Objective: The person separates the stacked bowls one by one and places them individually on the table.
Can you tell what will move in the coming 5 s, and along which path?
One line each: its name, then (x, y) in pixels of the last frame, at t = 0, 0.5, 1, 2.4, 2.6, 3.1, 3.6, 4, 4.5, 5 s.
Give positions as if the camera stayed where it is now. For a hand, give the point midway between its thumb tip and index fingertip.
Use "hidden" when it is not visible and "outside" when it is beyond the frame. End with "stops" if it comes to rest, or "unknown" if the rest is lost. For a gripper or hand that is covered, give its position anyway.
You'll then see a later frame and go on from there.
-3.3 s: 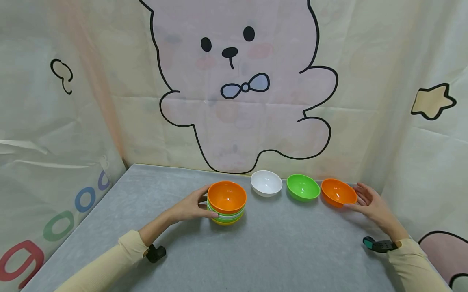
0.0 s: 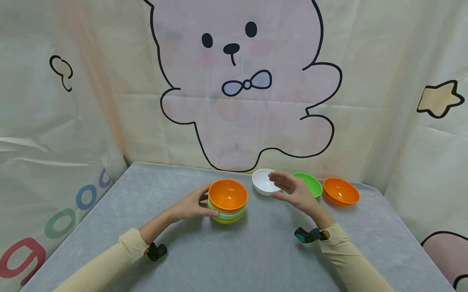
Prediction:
orange plastic bowl: (228, 195) (228, 195) (228, 195) (228, 195) (229, 192) (243, 183) (264, 182) (278, 187) (296, 193) (310, 198)
right hand: (275, 186) (260, 187) (247, 191) (233, 195) (235, 192) (247, 183) (269, 183) (284, 187) (302, 193) (317, 198)

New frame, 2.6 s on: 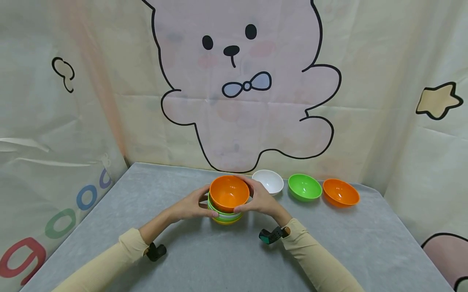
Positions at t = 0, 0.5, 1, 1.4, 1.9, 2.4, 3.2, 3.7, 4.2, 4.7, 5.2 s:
orange plastic bowl: (229, 193) (242, 183) (263, 183) (278, 187) (296, 194) (310, 199) (345, 208) (359, 210) (376, 210) (391, 210) (388, 206)
right hand: (235, 193) (247, 184) (268, 184) (284, 188) (301, 194) (317, 199) (352, 209) (367, 211) (384, 211) (400, 210) (399, 208)

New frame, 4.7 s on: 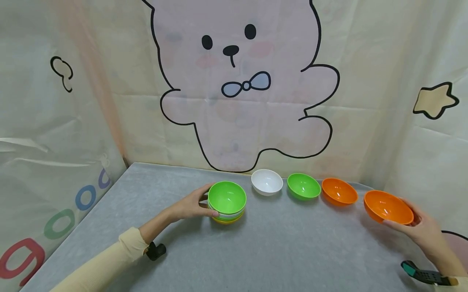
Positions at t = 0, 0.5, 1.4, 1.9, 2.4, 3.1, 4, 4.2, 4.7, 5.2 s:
orange plastic bowl: (388, 208) (385, 205) (379, 198) stops
right hand: (397, 209) (397, 206) (388, 200) (388, 201) (397, 203) (406, 210) (391, 201) (379, 197) (340, 189) (307, 186)

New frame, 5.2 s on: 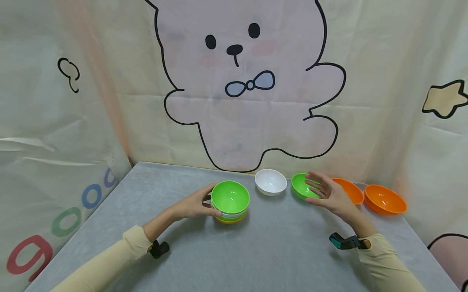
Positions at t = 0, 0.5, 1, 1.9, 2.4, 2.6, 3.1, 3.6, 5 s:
green plastic bowl: (230, 197) (230, 197) (230, 197) (230, 197) (230, 197) (231, 197) (230, 197) (230, 197) (257, 179)
right hand: (312, 186) (288, 186) (265, 188) (243, 194) (237, 197) (236, 197) (236, 197) (237, 197) (263, 179)

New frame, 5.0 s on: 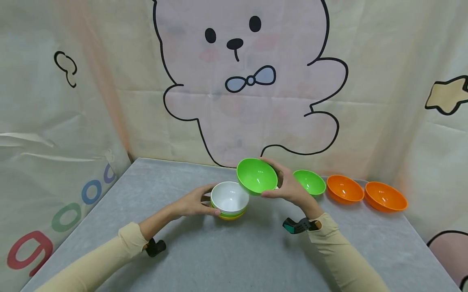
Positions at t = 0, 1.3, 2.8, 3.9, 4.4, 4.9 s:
green plastic bowl: (257, 176) (293, 192) (371, 220) (405, 235) stops
right hand: (262, 176) (299, 192) (381, 220) (417, 232) (420, 229) (422, 216)

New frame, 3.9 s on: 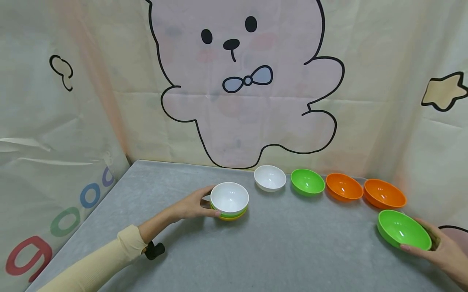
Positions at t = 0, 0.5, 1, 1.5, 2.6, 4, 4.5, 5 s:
right hand: (415, 228) (418, 225) (420, 212) (395, 198) (311, 181) (262, 192) (247, 195) (235, 196)

